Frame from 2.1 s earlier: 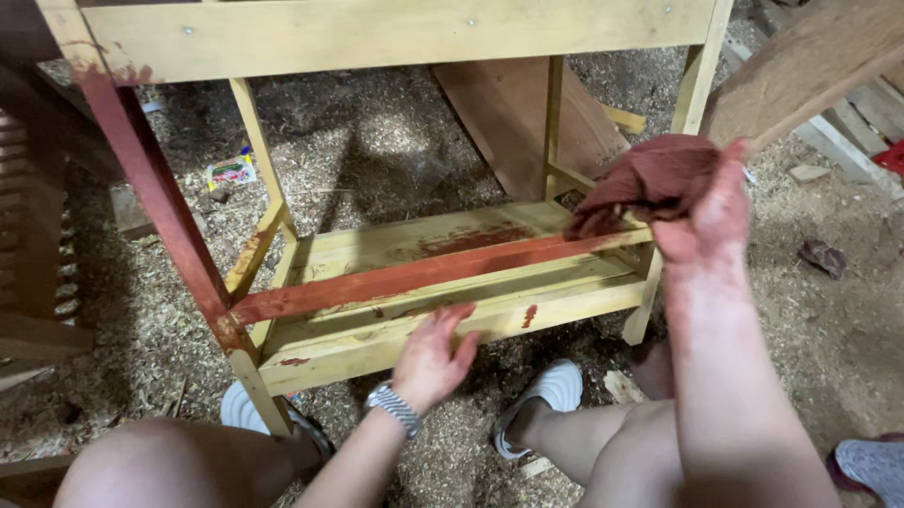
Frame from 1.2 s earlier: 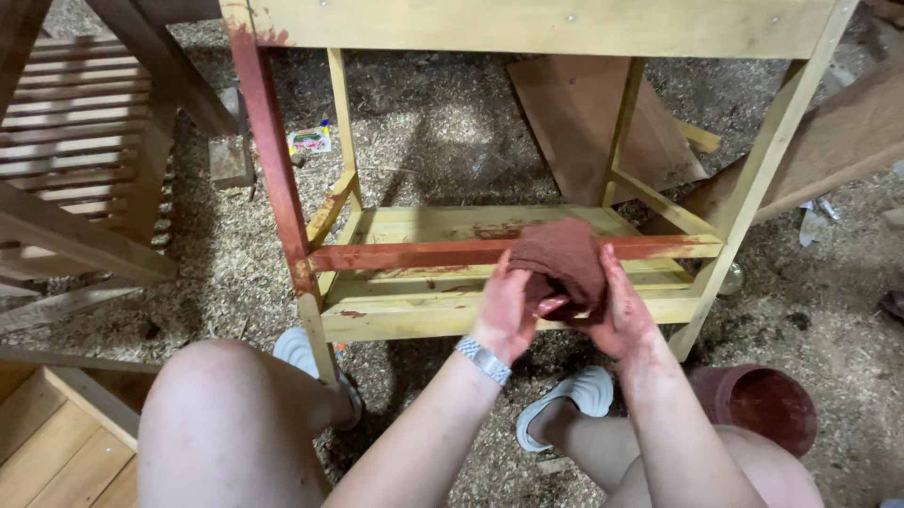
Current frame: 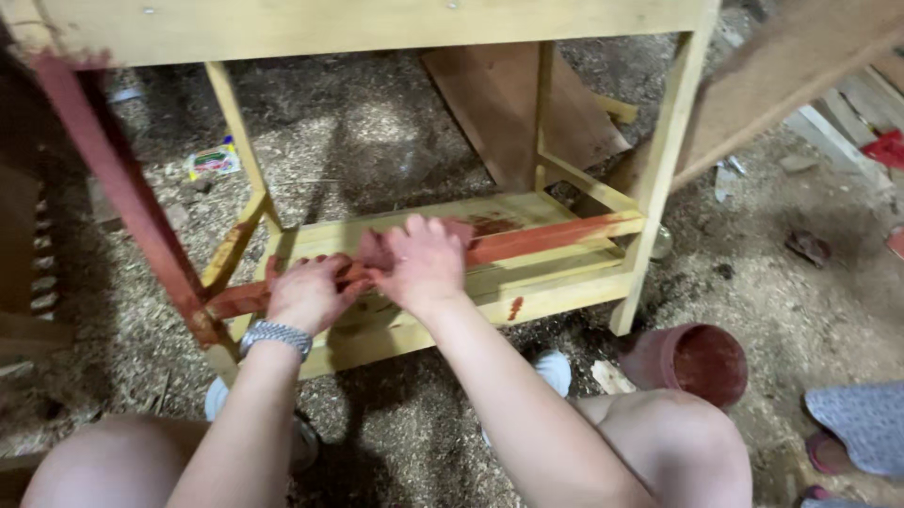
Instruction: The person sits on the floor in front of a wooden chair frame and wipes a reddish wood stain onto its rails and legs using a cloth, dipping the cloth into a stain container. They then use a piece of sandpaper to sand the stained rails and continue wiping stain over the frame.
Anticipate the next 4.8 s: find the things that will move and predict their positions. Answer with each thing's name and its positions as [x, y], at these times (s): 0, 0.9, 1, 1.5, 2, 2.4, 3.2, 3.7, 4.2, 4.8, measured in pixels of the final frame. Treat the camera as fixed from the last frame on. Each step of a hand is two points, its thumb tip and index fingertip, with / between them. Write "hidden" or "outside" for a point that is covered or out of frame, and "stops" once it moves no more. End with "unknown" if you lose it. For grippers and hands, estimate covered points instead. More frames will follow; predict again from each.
reddish-brown stained cloth: [403, 246] [591, 227] [589, 226] [497, 243] [606, 219] [561, 238] [549, 255] [566, 242] [584, 196] [612, 134]
left hand: [367, 288]/[346, 271] [365, 288]/[340, 271] [366, 285]/[342, 263] [448, 251]/[420, 230] [448, 258]/[427, 234] [449, 259]/[427, 232] [448, 260]/[427, 234] [532, 236]/[519, 220] [545, 174]/[539, 152] [590, 104]/[593, 106]
right hand: [377, 283]/[396, 243] [568, 252]/[586, 214] [566, 251]/[590, 212] [464, 289]/[485, 239] [568, 251]/[592, 213] [522, 271]/[565, 221] [531, 272]/[563, 243] [603, 219]/[582, 211] [628, 220]/[663, 196] [651, 103]/[701, 29]

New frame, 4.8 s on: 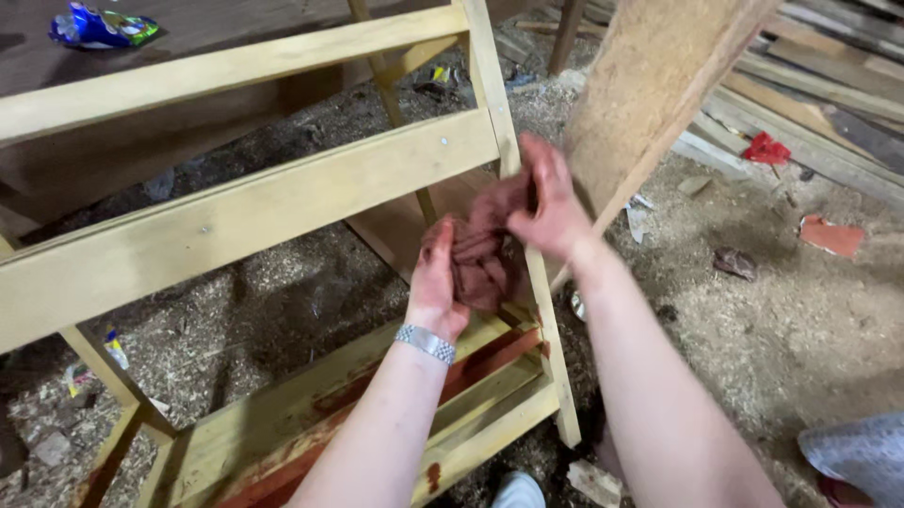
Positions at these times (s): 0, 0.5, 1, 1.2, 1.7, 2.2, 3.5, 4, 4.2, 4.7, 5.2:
reddish-brown stained cloth: [483, 247] [483, 232] [478, 224] [479, 229] [487, 280] [505, 290] [502, 305] [480, 232] [484, 242] [500, 288] [476, 177]
left hand: [448, 228]/[457, 223] [461, 216]/[452, 203] [459, 221]/[456, 206] [472, 232]/[464, 215] [481, 279]/[476, 264] [474, 278]/[471, 262] [489, 300]/[486, 293] [461, 254]/[452, 244] [469, 264]/[446, 253] [480, 289]/[477, 285] [460, 220]/[453, 209]
right hand: [511, 207]/[526, 134] [506, 179]/[551, 112] [491, 160]/[531, 92] [490, 167]/[523, 118] [505, 246]/[550, 234] [543, 253]/[561, 272] [529, 308]/[561, 281] [506, 219]/[542, 184] [508, 221]/[545, 178] [527, 287]/[558, 251] [511, 174]/[542, 123]

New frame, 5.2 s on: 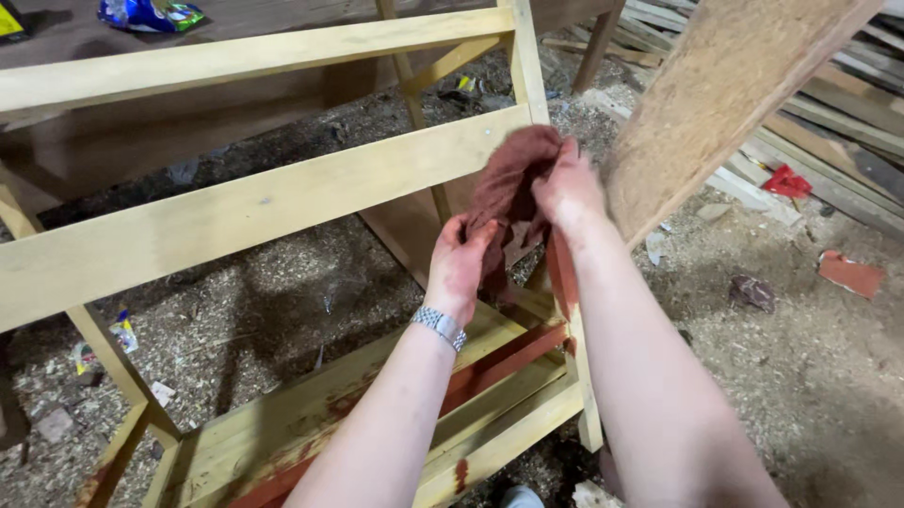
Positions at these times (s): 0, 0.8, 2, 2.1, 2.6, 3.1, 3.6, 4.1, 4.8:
reddish-brown stained cloth: [508, 183] [536, 294] [612, 371] [622, 357] [560, 313] [564, 377] [569, 294] [581, 371] [547, 330]
left hand: [493, 222]/[484, 212] [515, 322]/[504, 309] [559, 386]/[551, 366] [512, 406]/[507, 394] [455, 443]/[470, 426] [451, 447]/[472, 421] [449, 447]/[469, 420] [460, 443]/[476, 420] [388, 424]/[390, 412]
right hand: [542, 184]/[576, 135] [554, 307]/[586, 280] [623, 375]/[641, 345] [624, 362]/[656, 333] [567, 302]/[596, 291] [583, 358]/[617, 354] [542, 302]/[596, 269] [570, 360]/[603, 340] [536, 342]/[541, 302]

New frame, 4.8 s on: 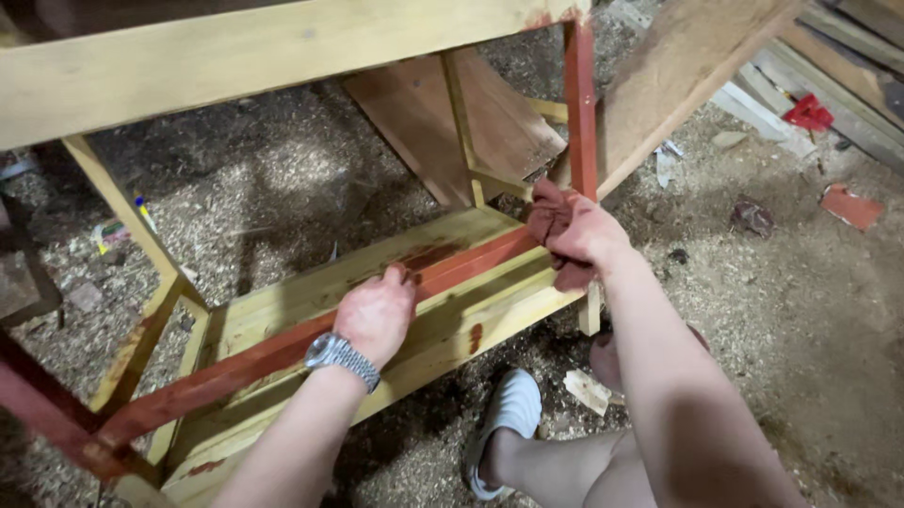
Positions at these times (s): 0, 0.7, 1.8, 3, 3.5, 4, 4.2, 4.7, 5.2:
reddish-brown stained cloth: [557, 229] [514, 248] [355, 308] [406, 288] [332, 323] [214, 378] [324, 333] [209, 378] [246, 419]
left hand: [405, 300]/[406, 291] [412, 307]/[410, 269] [128, 374]/[122, 350] [136, 368]/[129, 346] [138, 365]/[132, 343] [146, 365]/[139, 342] [147, 362]/[141, 338] [140, 387]/[142, 360] [147, 375]/[152, 351]
right hand: [546, 238]/[553, 203] [506, 280]/[523, 240] [356, 346]/[372, 275] [401, 310]/[410, 266] [335, 357]/[345, 299] [259, 411]/[239, 335] [336, 365]/[338, 297] [220, 430]/[224, 338] [282, 467]/[258, 380]

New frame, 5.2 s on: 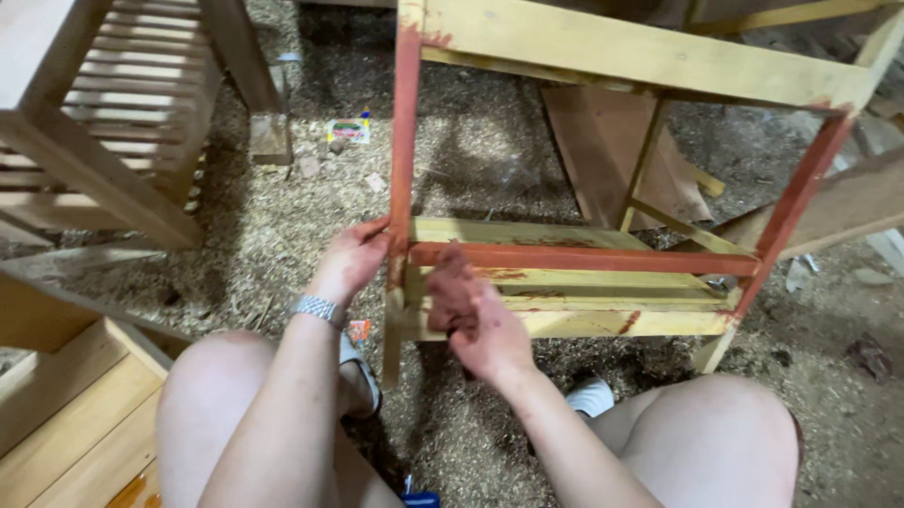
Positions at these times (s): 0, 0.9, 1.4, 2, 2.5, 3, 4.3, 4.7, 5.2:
reddish-brown stained cloth: [452, 294] [518, 325] [517, 338] [515, 330] [496, 342] [571, 337] [652, 334] [585, 331] [676, 336]
left hand: [390, 233]/[388, 220] [382, 248]/[379, 237] [392, 286]/[372, 271] [385, 285]/[369, 265] [466, 331]/[472, 333] [482, 323]/[484, 323] [499, 335]/[491, 331] [497, 334]/[490, 333] [492, 338]/[489, 341]
right hand: [466, 338]/[468, 271] [528, 331]/[556, 296] [483, 328]/[520, 316] [511, 333]/[545, 319] [477, 339]/[522, 329] [589, 315]/[611, 323] [667, 313]/[705, 329] [571, 321]/[602, 318] [704, 313]/[735, 326]

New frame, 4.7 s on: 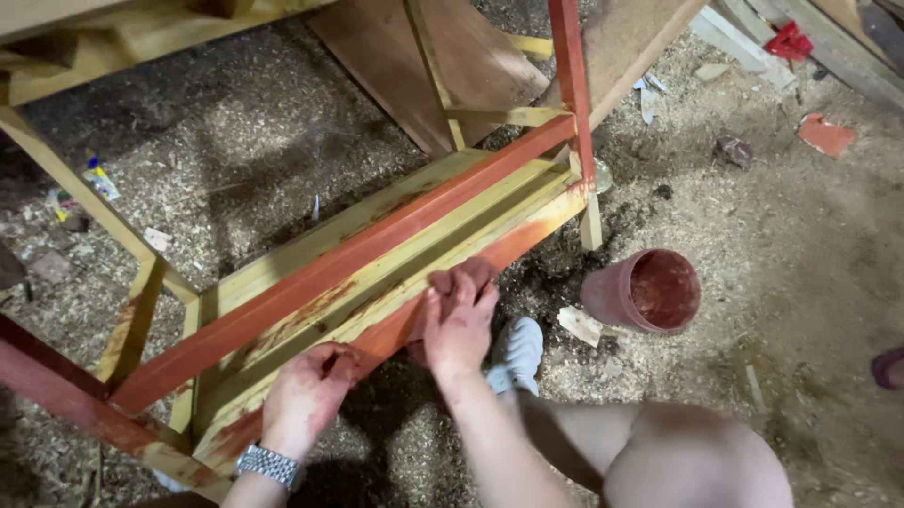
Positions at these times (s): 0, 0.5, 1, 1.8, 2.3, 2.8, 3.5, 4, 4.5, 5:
reddish-brown stained cloth: [452, 294] [559, 230] [496, 270] [533, 234] [550, 219] [562, 240] [571, 234] [593, 197] [578, 227] [580, 227]
left hand: [351, 360]/[350, 357] [349, 367]/[354, 366] [351, 365]/[355, 364] [349, 363]/[353, 363] [455, 317]/[463, 276] [451, 324]/[455, 280] stops
right hand: [432, 293]/[465, 269] [572, 196]/[605, 192] [494, 257]/[533, 241] [523, 230]/[556, 217] [553, 197]/[587, 192] [588, 205]/[612, 208] [584, 209]/[609, 206] [607, 148]/[617, 144] [593, 198]/[606, 193] [592, 187]/[602, 183]

